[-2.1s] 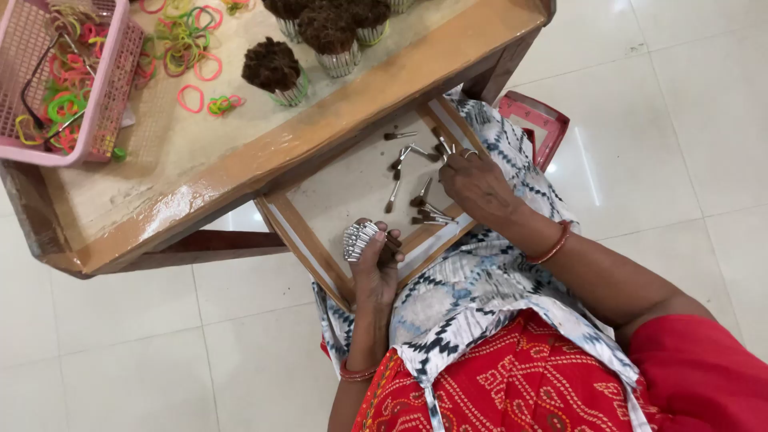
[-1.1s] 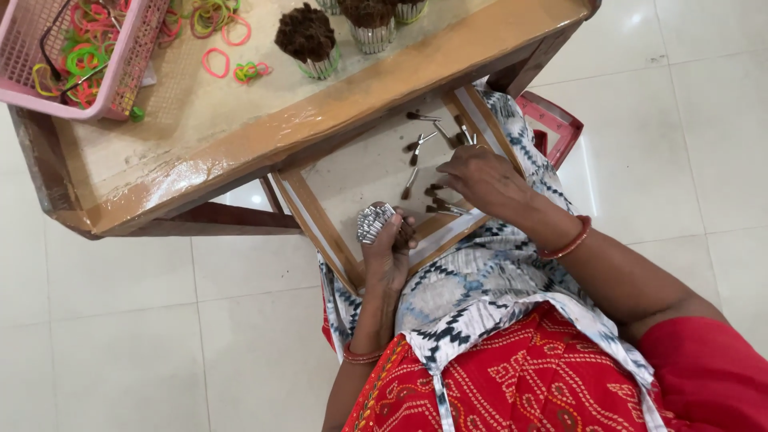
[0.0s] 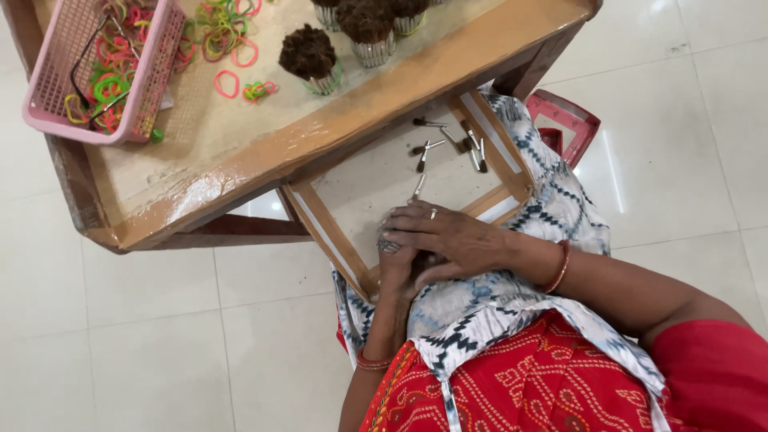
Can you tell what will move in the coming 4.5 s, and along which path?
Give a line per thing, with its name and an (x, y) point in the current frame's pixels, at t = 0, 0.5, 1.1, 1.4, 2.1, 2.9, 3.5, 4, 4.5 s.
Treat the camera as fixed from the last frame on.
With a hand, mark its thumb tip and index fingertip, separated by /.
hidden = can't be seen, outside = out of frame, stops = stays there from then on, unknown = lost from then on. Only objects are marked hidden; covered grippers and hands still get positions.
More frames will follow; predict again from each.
brush bundle with pink band: (391, 240) (391, 230) (407, 238) (415, 232) (410, 232) (403, 226) (401, 229) (403, 229) (407, 237)
left hand: (420, 226)/(415, 210) (407, 227)/(406, 218) (436, 240)/(428, 214) (436, 234)/(431, 222) (430, 232)/(424, 219) (423, 224)/(418, 213) (420, 227)/(422, 221) (422, 231)/(420, 216) (436, 236)/(427, 212)
right hand: (416, 273)/(390, 225) (439, 219)/(429, 206) (430, 251)/(404, 217) (487, 145)/(475, 132) (466, 157)/(464, 146) (439, 229)/(434, 216) (461, 164)/(462, 151) (432, 258)/(416, 219) (431, 267)/(385, 226)

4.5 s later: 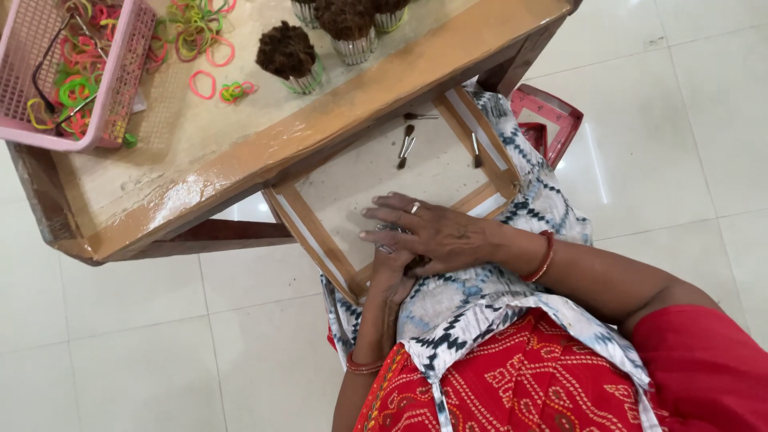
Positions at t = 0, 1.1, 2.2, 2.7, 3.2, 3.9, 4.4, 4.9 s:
brush bundle with pink band: (390, 240) (380, 231) (377, 236) (376, 231) (384, 245) (396, 234) (392, 231) (384, 228)
left hand: (418, 238)/(409, 213) (396, 226)/(382, 210) (393, 230)/(389, 223) (398, 226)/(395, 218) (413, 233)/(407, 214) (417, 236)/(410, 219) (411, 230)/(413, 223) (400, 227)/(399, 218)
right hand: (414, 270)/(365, 232) (454, 195)/(453, 192) (413, 147)/(410, 138) (404, 230)/(406, 221) (408, 268)/(355, 240) (397, 186)/(383, 156) (410, 170)/(407, 167) (433, 246)/(408, 235)

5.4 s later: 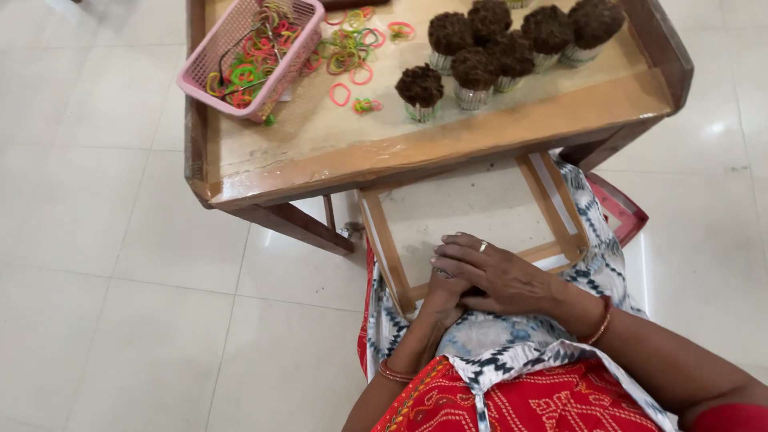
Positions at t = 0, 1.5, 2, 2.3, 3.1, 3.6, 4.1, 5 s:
brush bundle with pink band: (444, 269) (464, 251) (450, 254) (441, 255) (450, 265) (473, 264) (470, 262) (463, 280)
pink rubber band: (360, 73) hidden (476, 240) (481, 241) (492, 245) (459, 262) (455, 265) (462, 285)
left hand: (478, 269)/(470, 249) (486, 256)/(478, 243) (474, 260)/(460, 242) (466, 264)/(453, 243) (480, 276)/(461, 251) (494, 275)/(467, 226) (488, 278)/(453, 222) (490, 289)/(486, 269)
right hand: (467, 302)/(434, 262) (374, 97)/(379, 89) (482, 233)/(479, 240) (487, 237)/(488, 243) (502, 246)/(485, 236) (458, 291)/(461, 231) (467, 292)/(462, 226) (474, 299)/(446, 250)

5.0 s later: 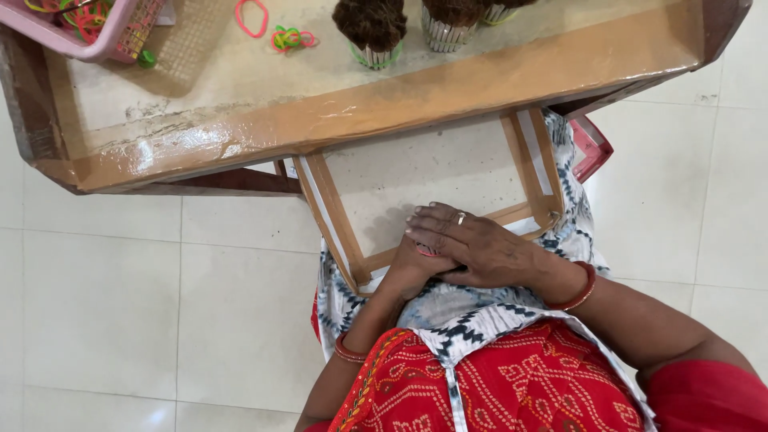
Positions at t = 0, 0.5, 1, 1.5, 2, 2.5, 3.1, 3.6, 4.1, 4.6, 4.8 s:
brush bundle with pink band: (428, 248) (428, 244) (406, 216) (408, 216) (435, 208) (443, 201) (452, 211) (463, 225) (442, 203) (544, 21) (550, 15)
pink rubber band: (428, 253) (426, 251) (417, 219) (427, 212) (445, 205) (443, 199) (449, 207) (460, 221) hidden hidden hidden
left hand: (458, 257)/(453, 234) (456, 258)/(449, 232) (429, 219)/(414, 189) (447, 213)/(418, 190) (453, 223)/(422, 174) (455, 226)/(408, 168) (427, 213)/(429, 202) (443, 230)/(440, 215) (386, 202)/(409, 174) (388, 189)/(416, 172) (409, 192)/(428, 179)
right hand: (443, 276)/(410, 228) (441, 284)/(415, 223) (498, 171)/(470, 143) (442, 181)/(418, 188) (449, 170)/(429, 182) (432, 172)/(424, 181) (435, 180)/(442, 185) (438, 198)/(450, 201) (431, 180)/(441, 179) (519, 4)/(549, 6) (531, 5)/(555, 1)

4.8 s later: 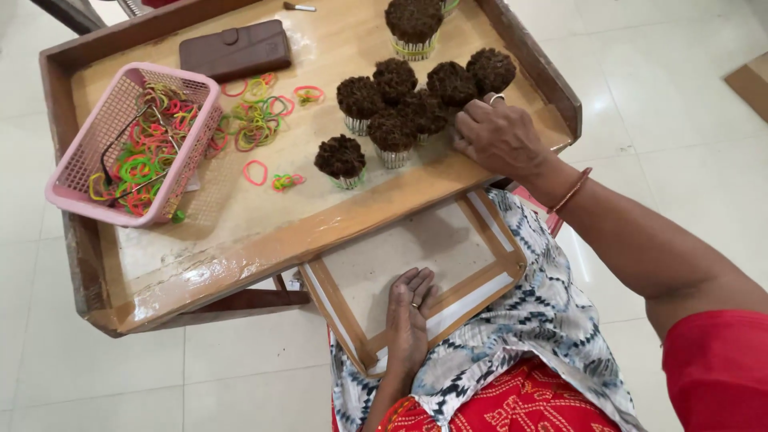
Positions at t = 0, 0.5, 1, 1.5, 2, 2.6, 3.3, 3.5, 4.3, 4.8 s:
brush bundle with pink band: (468, 136) (472, 140) (462, 151) (482, 124) (482, 124) (482, 124) (424, 171) (448, 160) (448, 160) (426, 189)
shallow taped cardboard tray: (410, 274) (410, 274) (417, 268) (380, 299) outside (172, 113) (163, 106) stops
brush bundle with green band: (341, 161) (341, 161) (341, 161) (341, 161) (341, 161) (341, 161) (341, 161) (341, 161) (341, 161) (384, 176)
brown-bristled brush bundle: (424, 116) (424, 116) (424, 116) (424, 116) (424, 116) (424, 116) (424, 116) (424, 116) (424, 116) (435, 140)
pink rubber band: hidden hidden hidden (477, 145) (477, 145) (477, 145) (425, 197) (448, 185) hidden hidden
left hand: (399, 289)/(414, 274) (452, 317)/(452, 307) (351, 321)/(332, 310) (309, 376)/(308, 364) outside (159, 207)/(131, 208) (357, 223)/(299, 173) (252, 226)/(232, 218) (367, 231)/(331, 180) (377, 237)/(353, 157)
right hand: (452, 133)/(468, 127) (453, 146)/(460, 134) (446, 157)/(453, 144) (470, 158)/(473, 124) (531, 155)/(522, 152) (558, 132)/(560, 124) (446, 197)/(446, 148) (484, 159)/(488, 134) (472, 184)/(450, 110) (452, 214)/(445, 141)

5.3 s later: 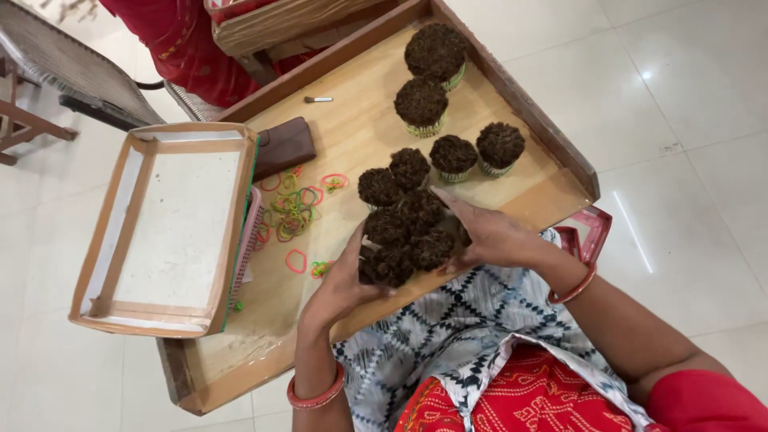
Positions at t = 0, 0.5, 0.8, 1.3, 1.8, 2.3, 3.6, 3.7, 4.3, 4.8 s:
brush bundle with pink band: (432, 248) (404, 249) (403, 248) (390, 262) (390, 262) (390, 262) (408, 246) (409, 242) (399, 240) (385, 250)
brush bundle with green band: (386, 265) (362, 276) (361, 272) (353, 279) (353, 279) (353, 279) (372, 263) stops
brown-bristled brush bundle: (386, 228) (356, 245) (356, 240) (338, 239) (338, 239) (338, 239) (350, 233) (346, 234) (344, 232) (343, 238)
brown-bristled brush bundle: (421, 211) (383, 224) (382, 221) (371, 230) (371, 230) (371, 230) (382, 215) (381, 213) (374, 212) (360, 219)
pink rubber band: (296, 260) (296, 260) (296, 260) (289, 270) hidden hidden (275, 280) stops
knot of green, yellow and pink rubber bands: (320, 269) (320, 269) (320, 269) (303, 281) hidden hidden (277, 302) stops
left hand: (396, 296)/(375, 215) (383, 310)/(350, 231) (392, 302)/(357, 225) (302, 290)/(297, 279) (286, 246)/(280, 241) (305, 254)/(299, 248) (327, 246)/(336, 227) (332, 251)/(339, 235) (334, 253)/(328, 247) (338, 261)/(323, 251)
right hand: (449, 270)/(435, 186) (432, 273)/(399, 203) (440, 269)/(405, 201) (456, 242)/(435, 188) (460, 221)/(444, 187) (438, 239)/(419, 202) (412, 206)/(390, 194) (414, 210)/(395, 197) (405, 210)/(397, 201) (377, 226)/(362, 195)

